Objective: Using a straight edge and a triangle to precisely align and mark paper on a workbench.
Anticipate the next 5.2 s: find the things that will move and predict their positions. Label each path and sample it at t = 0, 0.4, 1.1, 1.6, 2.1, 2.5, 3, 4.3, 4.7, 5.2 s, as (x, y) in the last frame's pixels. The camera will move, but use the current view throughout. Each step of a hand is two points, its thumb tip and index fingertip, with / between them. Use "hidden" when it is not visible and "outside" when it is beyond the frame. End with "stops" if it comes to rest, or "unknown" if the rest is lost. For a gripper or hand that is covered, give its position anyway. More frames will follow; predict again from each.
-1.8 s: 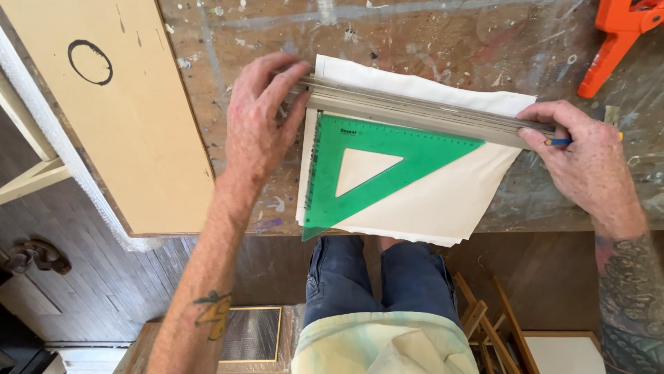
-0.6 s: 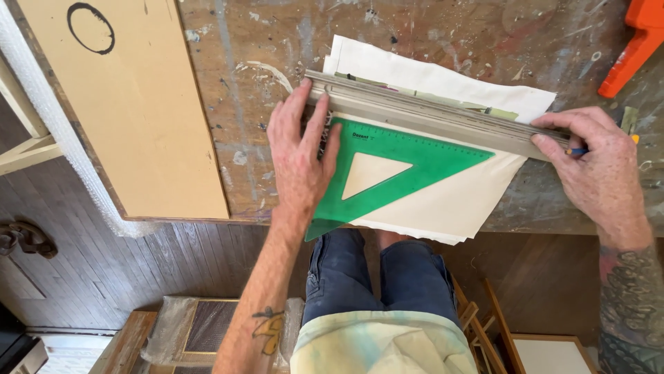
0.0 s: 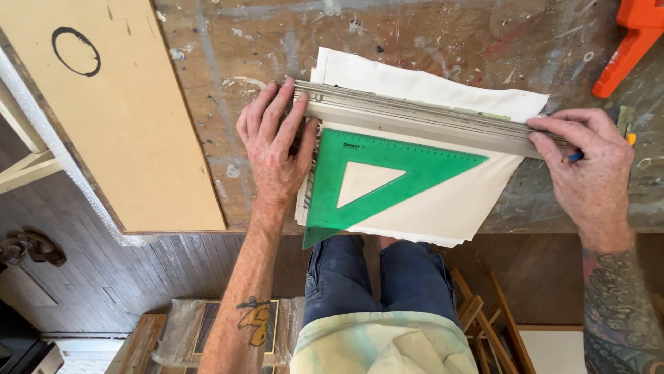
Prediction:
green plastic set square: (370, 177) (370, 177) (370, 177) (370, 177) (370, 177) (370, 177) (377, 176) (360, 186) (362, 185) (366, 182)
short blue pencil: (574, 158) (570, 160) (570, 160) (569, 159) (564, 164) (500, 198) (427, 211) (358, 172) (359, 173) (365, 171)
left hand: (313, 115)/(302, 92) (315, 115)/(305, 97) (313, 114)/(306, 96) (314, 114)/(305, 95) (304, 119)/(288, 93) (308, 173)/(293, 156) (349, 229)/(335, 201) (323, 241)/(311, 232) stops
right hand: (534, 131)/(535, 120) (536, 130)/(535, 120) (539, 130)/(538, 119) (537, 128)/(536, 119) (525, 132)/(532, 115) (456, 179)/(468, 149) (401, 199)/(401, 161) (336, 165)/(324, 141) (337, 164)/(326, 141) (342, 167)/(335, 141)

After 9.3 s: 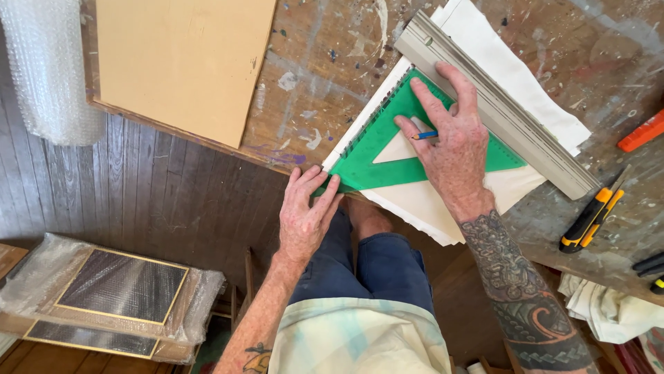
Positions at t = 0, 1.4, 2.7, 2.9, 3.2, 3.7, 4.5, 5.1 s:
silver metal straight edge: (496, 105) (496, 105) (496, 105) (496, 105) (496, 105) (496, 105) (496, 105) (504, 117)
green plastic set square: (413, 143) (412, 143) (412, 142) (411, 142) (411, 143) (417, 141) (427, 139) (425, 141)
short blue pencil: (425, 135) (425, 134) (426, 134) (426, 135) (426, 134) (424, 134) (423, 128) (438, 130)
left hand: (339, 193)/(336, 178) (339, 192)/(336, 178) (338, 192)/(336, 179) (339, 192)/(336, 179) (339, 191)/(337, 179) (363, 180)/(353, 165) (397, 132)/(420, 95) (434, 149)/(425, 99)
right hand: (403, 113)/(415, 83) (404, 112)/(415, 82) (406, 110)/(414, 83) (405, 110)/(414, 81) (405, 110)/(414, 81) (404, 110)/(416, 78) (404, 117)/(426, 70) (438, 119)/(436, 81)

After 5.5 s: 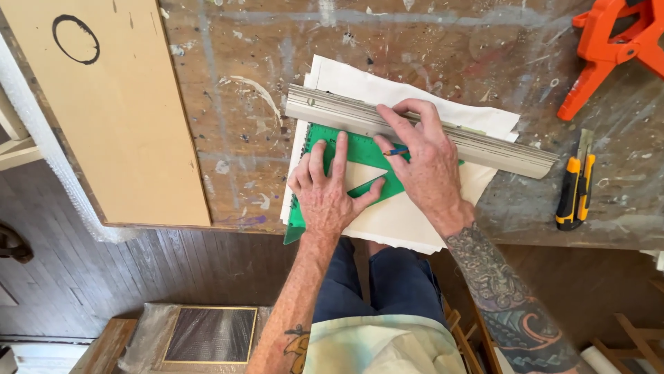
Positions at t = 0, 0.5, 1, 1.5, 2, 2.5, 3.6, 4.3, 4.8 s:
green plastic set square: (352, 177) (362, 174) (368, 170) (364, 169) (363, 171) (364, 173) (360, 180) (357, 183) (357, 188)
short blue pencil: (395, 152) (387, 161) (385, 161) (389, 160) (394, 142) (402, 151) (438, 161) stops
left hand: (381, 179)/(342, 136) (385, 180)/(353, 137) (383, 180)/(361, 135) (385, 180)/(363, 135) (386, 179)/(363, 134) (386, 178)/(363, 134) (378, 175)/(361, 135) (390, 172)/(366, 125) (411, 164)/(367, 125)
right hand: (376, 139)/(378, 112) (383, 137)/(381, 109) (386, 136)/(384, 110) (383, 136)/(384, 111) (389, 137)/(386, 112) (393, 149)/(397, 123) (432, 163)/(423, 146) (430, 164)/(421, 147) (432, 168)/(423, 147)

